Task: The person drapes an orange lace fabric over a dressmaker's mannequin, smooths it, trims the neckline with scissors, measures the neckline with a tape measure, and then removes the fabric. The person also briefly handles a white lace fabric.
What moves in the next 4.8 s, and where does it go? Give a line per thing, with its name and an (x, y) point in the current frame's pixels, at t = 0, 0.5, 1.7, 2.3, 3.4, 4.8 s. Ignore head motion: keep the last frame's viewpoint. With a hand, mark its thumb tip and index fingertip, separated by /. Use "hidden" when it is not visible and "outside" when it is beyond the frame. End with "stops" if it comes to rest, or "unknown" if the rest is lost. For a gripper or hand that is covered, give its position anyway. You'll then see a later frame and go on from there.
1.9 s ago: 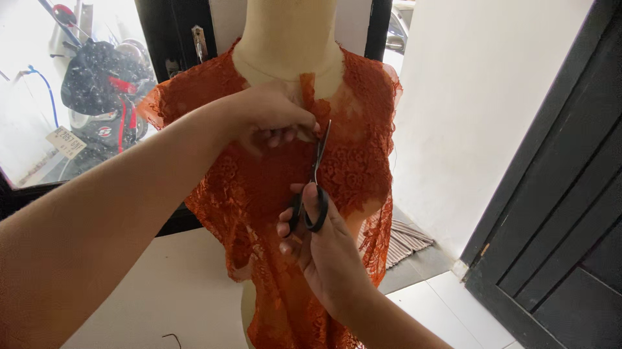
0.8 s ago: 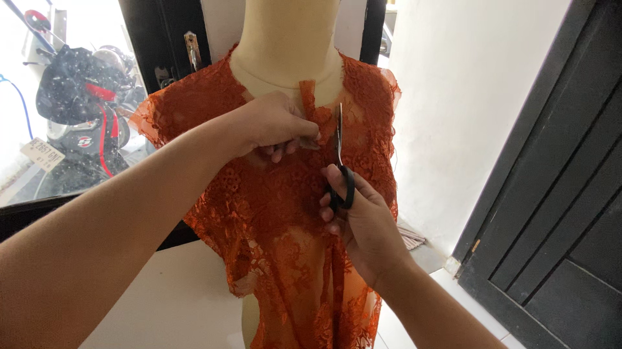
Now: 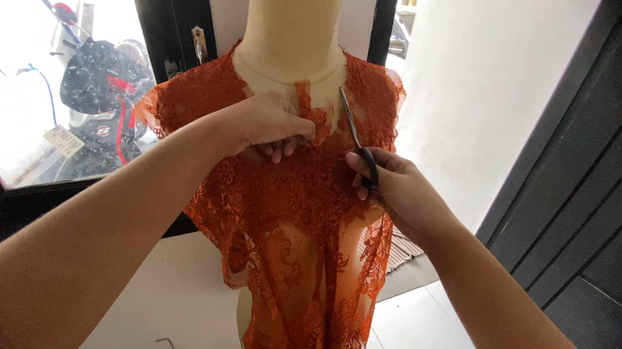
black-handled scissors: (359, 145) (270, 187) (83, 208) (105, 206) stops
orange lace garment: (296, 199) (276, 199) (276, 199) (276, 199) (276, 199) (283, 197)
small orange lace scrap: (311, 112) (85, 76) hidden hidden hidden hidden
left hand: (311, 134)/(295, 148) (99, 88)/(108, 98) (82, 201)/(84, 200) (113, 199)/(115, 203) (163, 150)/(179, 146) (194, 194)/(207, 192)
right hand: (351, 155)/(348, 163) (274, 221)/(272, 197) (304, 162)/(298, 162) (320, 188)/(330, 185) (326, 182)/(339, 179) (402, 200)/(397, 195)

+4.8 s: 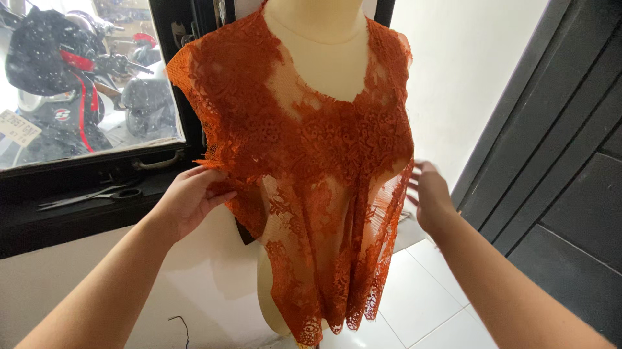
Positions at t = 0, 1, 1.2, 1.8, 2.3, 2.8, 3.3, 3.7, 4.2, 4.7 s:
orange lace garment: (316, 165) (319, 170) (320, 168) (320, 164) (322, 167) (329, 165) (327, 163) (327, 162) (321, 166) (321, 170)
left hand: (219, 170)/(229, 169) (247, 158)/(259, 185) (239, 143)/(268, 173) (225, 142)/(252, 161) (231, 152)/(243, 160) (281, 141)/(260, 144) (311, 144)/(227, 168) (290, 131)/(274, 142) (280, 134)/(252, 161) (248, 146)/(226, 185)
right hand: (418, 163)/(408, 161) (390, 149)/(384, 152) (383, 135)/(375, 137) (369, 136)/(362, 140) (373, 139)/(365, 141) (409, 119)/(392, 138) (378, 124)/(402, 126) (373, 118)/(411, 108) (341, 129)/(348, 126) (352, 131)/(372, 113)

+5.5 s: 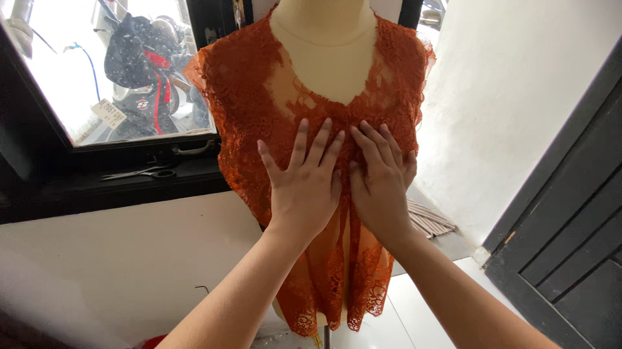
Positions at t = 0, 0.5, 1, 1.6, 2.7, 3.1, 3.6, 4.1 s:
left hand: (332, 175)/(338, 134) (337, 175)/(334, 133) (340, 181)/(335, 132) (317, 184)/(327, 131) (324, 183)/(316, 135) (319, 178)/(319, 139) (311, 183)/(316, 140) (308, 186)/(314, 144)
right hand: (356, 166)/(354, 131) (352, 175)/(349, 128) (347, 175)/(348, 127) (347, 176)/(344, 115) (348, 172)/(348, 113) (344, 170)/(342, 116) stops

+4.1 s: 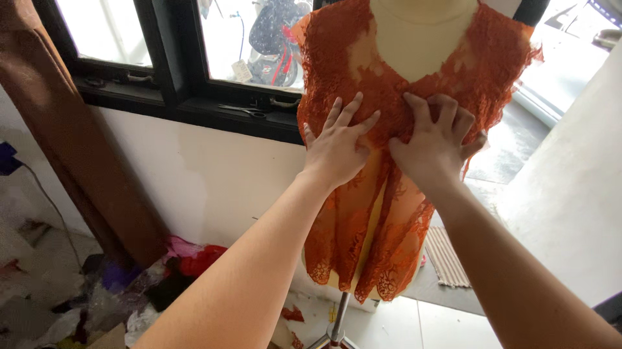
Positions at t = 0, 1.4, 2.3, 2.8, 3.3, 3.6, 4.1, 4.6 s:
green tape measure: hidden hidden hidden (356, 141) (403, 110) (416, 139) (463, 120) (510, 177)
right hand: (392, 149)/(410, 99) (390, 151)/(409, 106) (375, 132)/(392, 116) (344, 116)/(321, 139) (495, 200)/(471, 216) (513, 297)/(509, 313) (459, 150)/(437, 146) outside/(615, 88)

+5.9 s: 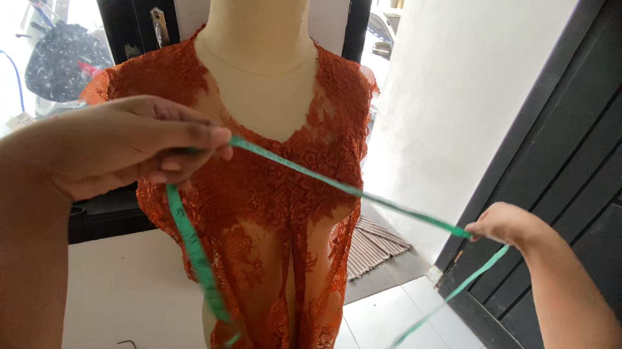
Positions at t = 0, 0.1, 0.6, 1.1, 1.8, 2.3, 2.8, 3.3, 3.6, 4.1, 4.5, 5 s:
green tape measure: (326, 179) (296, 170) (325, 178) (335, 191) (314, 190) (291, 198) (299, 205) (301, 209) (301, 211) (300, 214) (299, 217) (285, 208)
left hand: (231, 129)/(222, 163) (240, 129)/(237, 159) (303, 171)/(294, 191) (240, 135)/(233, 153) (277, 106)/(281, 97) (267, 85)/(220, 54) (269, 82)/(217, 50) (268, 83)/(217, 50) (268, 83)/(219, 53) (267, 84)/(218, 54) (265, 87)/(219, 58) (258, 85)/(227, 61)
right hand: (453, 226)/(461, 232) (436, 219)/(446, 221) (351, 177)/(339, 190) (424, 230)/(427, 234) (310, 151)/(289, 169) (284, 141)/(266, 151) (296, 167)/(282, 187) (288, 168)/(281, 194) (284, 169)/(280, 196) (282, 172)/(283, 201) (282, 174)/(283, 202) (273, 161)/(266, 169)

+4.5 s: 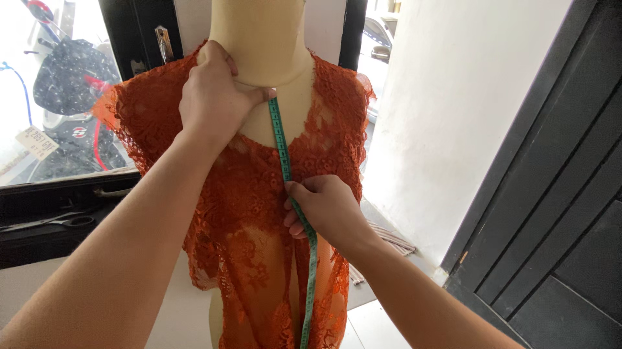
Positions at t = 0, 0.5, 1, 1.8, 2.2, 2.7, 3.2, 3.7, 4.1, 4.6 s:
orange lace garment: (269, 206) (269, 206) (269, 206) (269, 206) (269, 206) (272, 203) (274, 195) (274, 192) (274, 192) (283, 188)
green tape measure: (307, 225) (293, 215) (249, 223) hidden hidden hidden hidden hidden hidden hidden
left hand: (274, 96)/(229, 68) (267, 93)/(237, 71) (241, 233)/(264, 242) (17, 334)/(1, 344) (121, 189)/(114, 177) (268, 206)/(276, 183) (280, 203)/(287, 174) (282, 200)/(290, 176) (243, 143)/(248, 128) (224, 75)/(203, 47)
right hand: (290, 181)/(291, 210) (281, 169)/(275, 177) (272, 174)/(265, 176) (291, 171)/(279, 180) (284, 171)/(290, 164) (286, 164)/(297, 154) (311, 148)/(318, 143) (319, 168)/(305, 146) (341, 116)/(340, 107) (346, 76)/(353, 80)

